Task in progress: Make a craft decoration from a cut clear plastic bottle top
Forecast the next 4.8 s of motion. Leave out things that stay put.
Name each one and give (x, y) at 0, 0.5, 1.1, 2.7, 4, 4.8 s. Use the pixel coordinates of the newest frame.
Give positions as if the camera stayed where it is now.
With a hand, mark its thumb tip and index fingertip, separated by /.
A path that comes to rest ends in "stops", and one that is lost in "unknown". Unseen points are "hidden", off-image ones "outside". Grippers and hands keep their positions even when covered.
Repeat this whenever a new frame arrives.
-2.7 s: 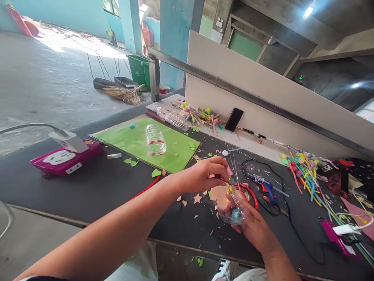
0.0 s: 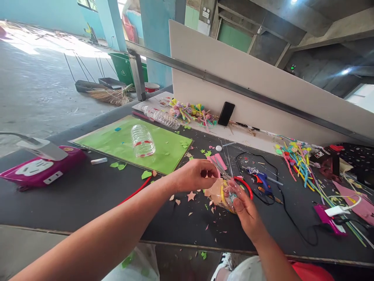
cut clear plastic bottle top: (231, 195) (229, 193) (227, 192) (231, 193) (238, 194) (245, 190)
left hand: (209, 181)/(217, 182) (210, 176)/(213, 179) (216, 174)/(211, 178) (219, 179)/(220, 186) (225, 178)/(232, 186) (223, 177)/(230, 166)
right hand: (234, 198)/(230, 182) (229, 200)/(227, 183) (227, 199)/(228, 181) (237, 200)/(235, 181) (246, 204)/(244, 184) (253, 198)/(254, 179)

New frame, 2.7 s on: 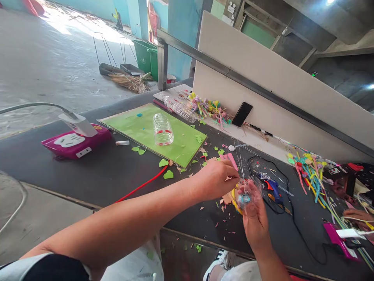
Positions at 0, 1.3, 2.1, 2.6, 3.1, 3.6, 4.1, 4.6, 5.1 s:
cut clear plastic bottle top: (247, 196) (256, 198) (263, 196) (267, 195) (258, 198) (254, 194) (257, 207) (256, 213) (256, 208)
left hand: (237, 179)/(237, 186) (249, 180)/(251, 189) (247, 178)/(252, 169) (237, 200)/(243, 190) (252, 219)/(259, 190) (253, 209)/(255, 178) (251, 203)/(260, 191) (256, 214)/(262, 199) (255, 210)/(262, 201)
right hand: (251, 203)/(249, 184) (265, 209)/(262, 189) (272, 205)/(272, 185) (272, 210)/(282, 188) (262, 208)/(281, 189) (253, 207)/(274, 188) (282, 212)/(300, 198) (267, 208)/(267, 204) (261, 205)/(260, 201)

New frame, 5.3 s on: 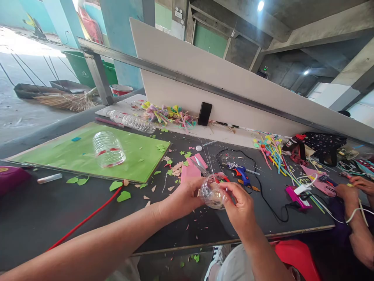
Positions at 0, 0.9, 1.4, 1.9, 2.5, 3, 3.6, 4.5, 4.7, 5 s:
cut clear plastic bottle top: (214, 193) (215, 202) (215, 200) (214, 197) (216, 196) (215, 194) (213, 194) (214, 199) (214, 201) (216, 215)
left hand: (214, 200)/(220, 191) (214, 202)/(220, 191) (212, 199)/(219, 189) (216, 202)/(220, 195) (216, 204)/(220, 195) (216, 208)/(219, 196) (215, 204)/(219, 190) (199, 195)/(212, 183) (200, 198)/(213, 184) (210, 213)/(221, 203)
right hand: (222, 192)/(219, 188) (224, 195)/(228, 195) (219, 195)/(219, 192) (222, 192)/(219, 191) (221, 189)/(220, 184) (225, 188)/(222, 185) (222, 186)/(220, 187) (222, 201)/(217, 195) (221, 202)/(216, 201) (223, 198)/(221, 204)

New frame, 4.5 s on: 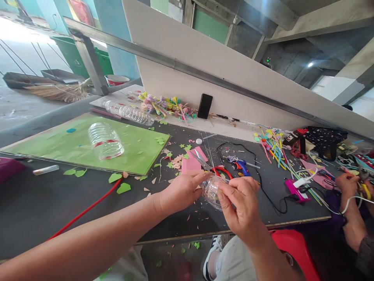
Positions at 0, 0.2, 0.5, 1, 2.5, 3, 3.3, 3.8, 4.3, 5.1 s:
cut clear plastic bottle top: (215, 191) (215, 193) (218, 207) (213, 197) (210, 182) (201, 186) (201, 180) (202, 194) (239, 169) (231, 170)
left hand: (200, 188)/(213, 176) (201, 190)/(214, 177) (211, 205)/(222, 196) (212, 216)/(218, 203) (211, 199)/(213, 179) (206, 182)/(208, 182) unknown
right hand: (224, 194)/(218, 187) (222, 194)/(217, 193) (225, 190)/(222, 196) (245, 183)/(235, 174) (207, 194)/(212, 170) (213, 195)/(210, 169) (210, 189)/(208, 167) (215, 192)/(207, 184) (250, 176)/(243, 167) (239, 181)/(233, 164)

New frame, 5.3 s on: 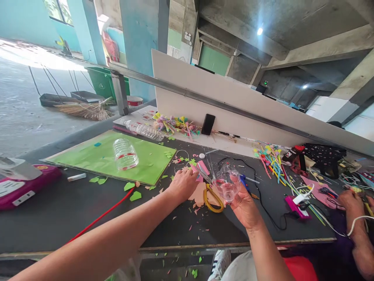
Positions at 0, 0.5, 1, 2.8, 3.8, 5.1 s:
cut clear plastic bottle top: (227, 183) (224, 182) (224, 180) (228, 174) (225, 172) (227, 177)
left hand: (199, 182)/(198, 175) (194, 173)/(195, 168) unknown
right hand: (236, 193)/(232, 177) (233, 192)/(228, 177) (233, 188)/(228, 175) (232, 184)/(227, 179) (227, 186)/(224, 178) (229, 186)/(224, 183)

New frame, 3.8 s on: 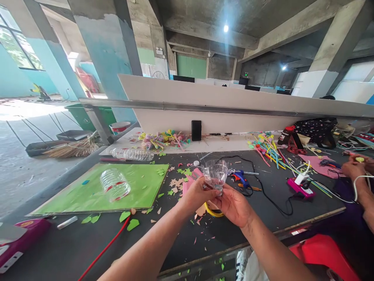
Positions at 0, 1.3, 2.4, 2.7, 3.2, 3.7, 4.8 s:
left hand: (223, 192)/(221, 184) (203, 180)/(210, 174) (201, 178)/(204, 177) (202, 177)/(204, 175) (202, 180)/(204, 183) (214, 189)/(207, 183) (206, 180)/(211, 178)

